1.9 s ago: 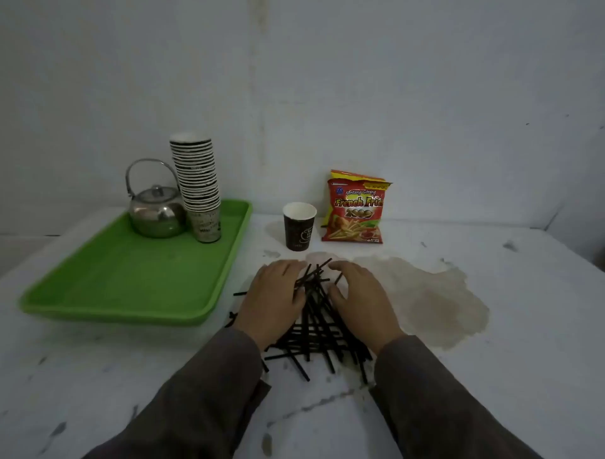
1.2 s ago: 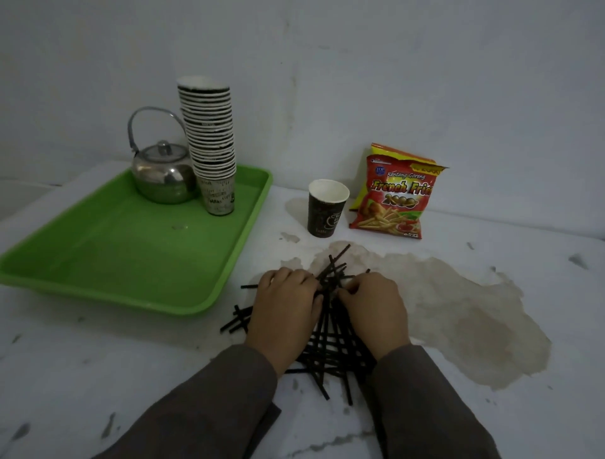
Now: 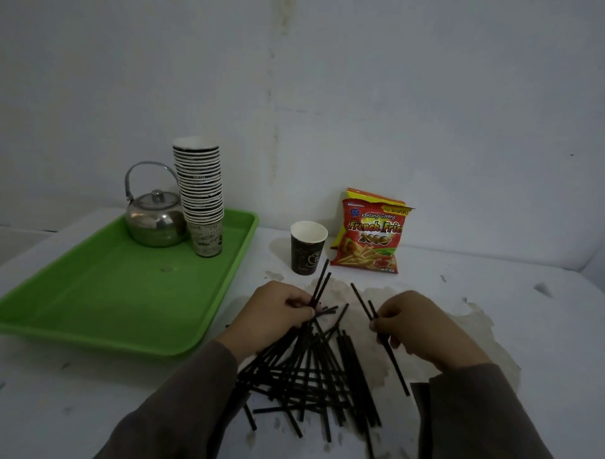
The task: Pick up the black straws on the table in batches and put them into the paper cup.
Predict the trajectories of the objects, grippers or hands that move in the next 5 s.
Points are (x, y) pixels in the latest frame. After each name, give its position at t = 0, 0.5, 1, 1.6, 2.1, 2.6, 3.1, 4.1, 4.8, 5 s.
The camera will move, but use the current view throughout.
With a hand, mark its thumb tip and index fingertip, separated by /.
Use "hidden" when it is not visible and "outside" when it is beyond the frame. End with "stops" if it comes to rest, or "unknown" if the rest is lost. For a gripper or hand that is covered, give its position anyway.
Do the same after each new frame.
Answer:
bunch of black straws: (315, 297) (313, 200) (309, 222) (308, 232) (308, 232) (308, 232) (308, 232) (308, 232) hidden hidden
bunch of black straws: (380, 336) (330, 197) (315, 225) hidden hidden hidden hidden hidden hidden hidden
bunch of black straws: hidden hidden hidden hidden hidden hidden (316, 364) (313, 335) (305, 191) (311, 211)
bunch of black straws: hidden hidden hidden hidden hidden hidden (357, 375) (359, 336) (342, 187) (326, 211)
left hand: (314, 310)/(325, 308) (317, 207)/(317, 204) (309, 231)/(306, 229) (293, 276)/(299, 262) (328, 348)/(324, 331) (336, 346)/(325, 340) (327, 355)/(320, 347) (320, 331)/(320, 326) (308, 183)/(310, 177) (314, 200)/(314, 196)
right hand: (370, 320)/(370, 331) (328, 191)/(326, 199) (316, 219)/(315, 219) (326, 255)/(322, 246) (349, 344)/(357, 349) (353, 354)/(355, 369) (349, 353)/(354, 364) (356, 334)/(350, 328) (341, 181)/(338, 179) (328, 203)/(327, 202)

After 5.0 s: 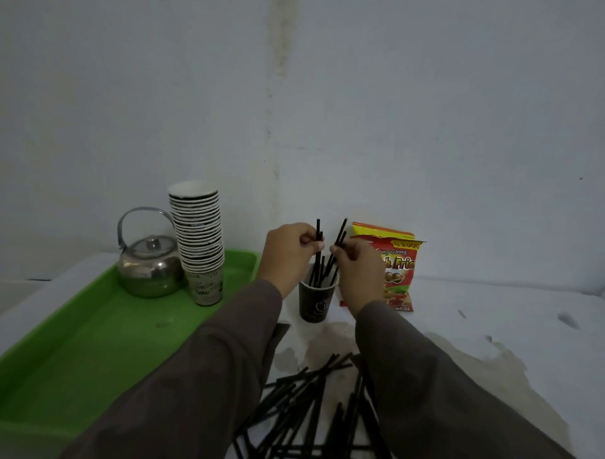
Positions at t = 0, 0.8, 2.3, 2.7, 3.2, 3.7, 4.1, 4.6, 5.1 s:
bunch of black straws: hidden hidden (348, 410) (351, 402) (338, 323) (318, 230) (317, 257) hidden hidden
bunch of black straws: hidden hidden (381, 426) (392, 432) (366, 328) (346, 240) (329, 258) hidden hidden
left hand: (322, 242)/(322, 238) (303, 301)/(307, 278) (348, 421)/(346, 424) (352, 415)/(361, 401) (341, 322)/(345, 313) (321, 228)/(331, 175) (315, 261)/(319, 231) (295, 263)/(304, 215) (251, 440)/(267, 436)
right hand: (336, 244)/(334, 242) (360, 297)/(358, 287) (385, 422)/(380, 431) (382, 417)/(373, 413) (367, 321)/(361, 319) (350, 236)/(368, 187) (329, 258)/(330, 220) (345, 262)/(342, 240) outside

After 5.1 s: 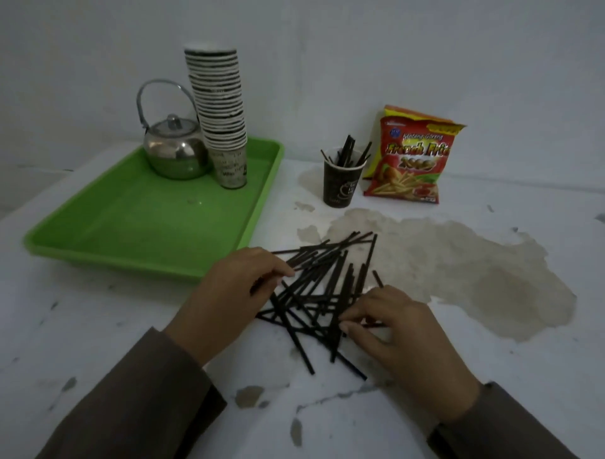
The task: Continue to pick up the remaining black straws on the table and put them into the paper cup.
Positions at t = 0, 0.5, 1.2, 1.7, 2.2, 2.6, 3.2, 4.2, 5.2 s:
bunch of black straws: hidden hidden (300, 292) (287, 285) (307, 332) (313, 336) (300, 285) (316, 213) (344, 146)
bunch of black straws: hidden hidden (348, 312) (321, 334) (371, 302) (381, 295) (359, 301) (389, 213) (350, 146)
left hand: (280, 276)/(294, 274) (274, 285)/(289, 284) (303, 285)/(309, 281) (297, 283)/(304, 279) (310, 335)/(319, 333) (313, 346)/(320, 343) (303, 281)/(312, 271) (320, 208)/(325, 192) (345, 147)/(345, 139)
right hand: (338, 320)/(335, 325) (305, 286)/(305, 286) (352, 317)/(338, 312) (313, 321)/(311, 320) (365, 299)/(365, 302) (377, 295)/(364, 288) (362, 318)/(347, 307) (386, 212)/(386, 203) (355, 127)/(353, 122)

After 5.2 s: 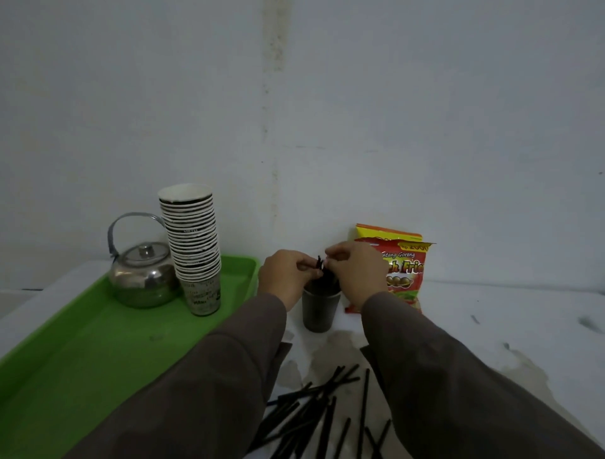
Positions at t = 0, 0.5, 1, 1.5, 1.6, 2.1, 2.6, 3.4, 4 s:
bunch of black straws: hidden hidden hidden outside (353, 457) (256, 401) (270, 398) (254, 394) (246, 351)
bunch of black straws: hidden hidden hidden (405, 454) (405, 446) (327, 382) (324, 395) (296, 436) (348, 372)
left hand: (320, 273)/(319, 264) (301, 337)/(316, 319) outside/(361, 456) outside/(360, 454) (352, 458)/(356, 456) (266, 388)/(264, 378) (279, 394)/(275, 375) (259, 386)/(262, 373) (250, 347)/(249, 338)
right hand: (329, 254)/(326, 248) (369, 329)/(360, 321) outside (413, 457)/(412, 456) (412, 445)/(402, 422) (330, 379)/(318, 368) (323, 397)/(306, 386) (280, 439)/(267, 421) (337, 356)/(332, 364)

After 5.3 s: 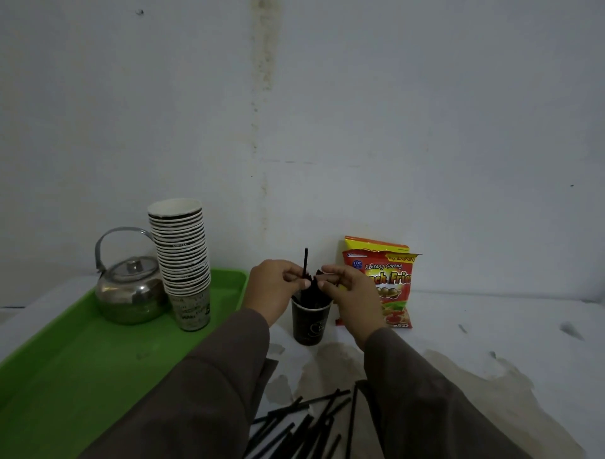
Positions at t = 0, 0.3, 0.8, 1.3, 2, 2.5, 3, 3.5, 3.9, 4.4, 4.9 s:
bunch of black straws: hidden hidden hidden outside outside outside outside (275, 453) (300, 304) (306, 268) (308, 284)
bunch of black straws: hidden hidden hidden outside outside outside outside (368, 414) (347, 309) (325, 268) (316, 284)
left hand: (307, 281)/(304, 271) (301, 270)/(300, 253) outside outside outside outside outside (281, 450)/(290, 430) (300, 298)/(303, 281) (308, 259)/(306, 254) (305, 274)/(309, 262)
right hand: (323, 284)/(322, 269) (321, 271)/(314, 262) outside outside outside outside outside (366, 416)/(358, 397) (345, 304)/(340, 313) (319, 270)/(321, 273) (321, 273)/(311, 257)

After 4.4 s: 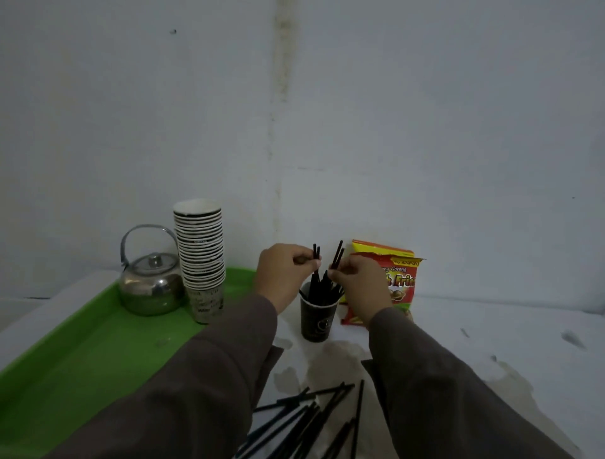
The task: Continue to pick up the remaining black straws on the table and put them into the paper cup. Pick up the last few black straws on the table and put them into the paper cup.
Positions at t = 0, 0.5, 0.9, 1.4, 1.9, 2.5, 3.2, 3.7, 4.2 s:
bunch of black straws: (316, 267) (317, 282) hidden hidden hidden hidden hidden hidden hidden
bunch of black straws: (334, 268) (325, 283) hidden hidden hidden hidden hidden hidden hidden
bunch of black straws: hidden hidden hidden hidden outside outside (298, 428) (288, 417) (289, 289)
bunch of black straws: hidden hidden hidden hidden outside outside outside outside (362, 298)
left hand: (318, 259)/(317, 254) (315, 273)/(319, 262) (301, 285)/(314, 277) (298, 458)/(305, 449) (331, 454)/(328, 446) outside (300, 437)/(307, 419) (290, 424)/(298, 411) (294, 297)/(296, 282)
right hand: (328, 270)/(329, 273) (330, 272)/(320, 258) (347, 269)/(343, 247) outside outside outside outside outside (359, 295)/(356, 301)

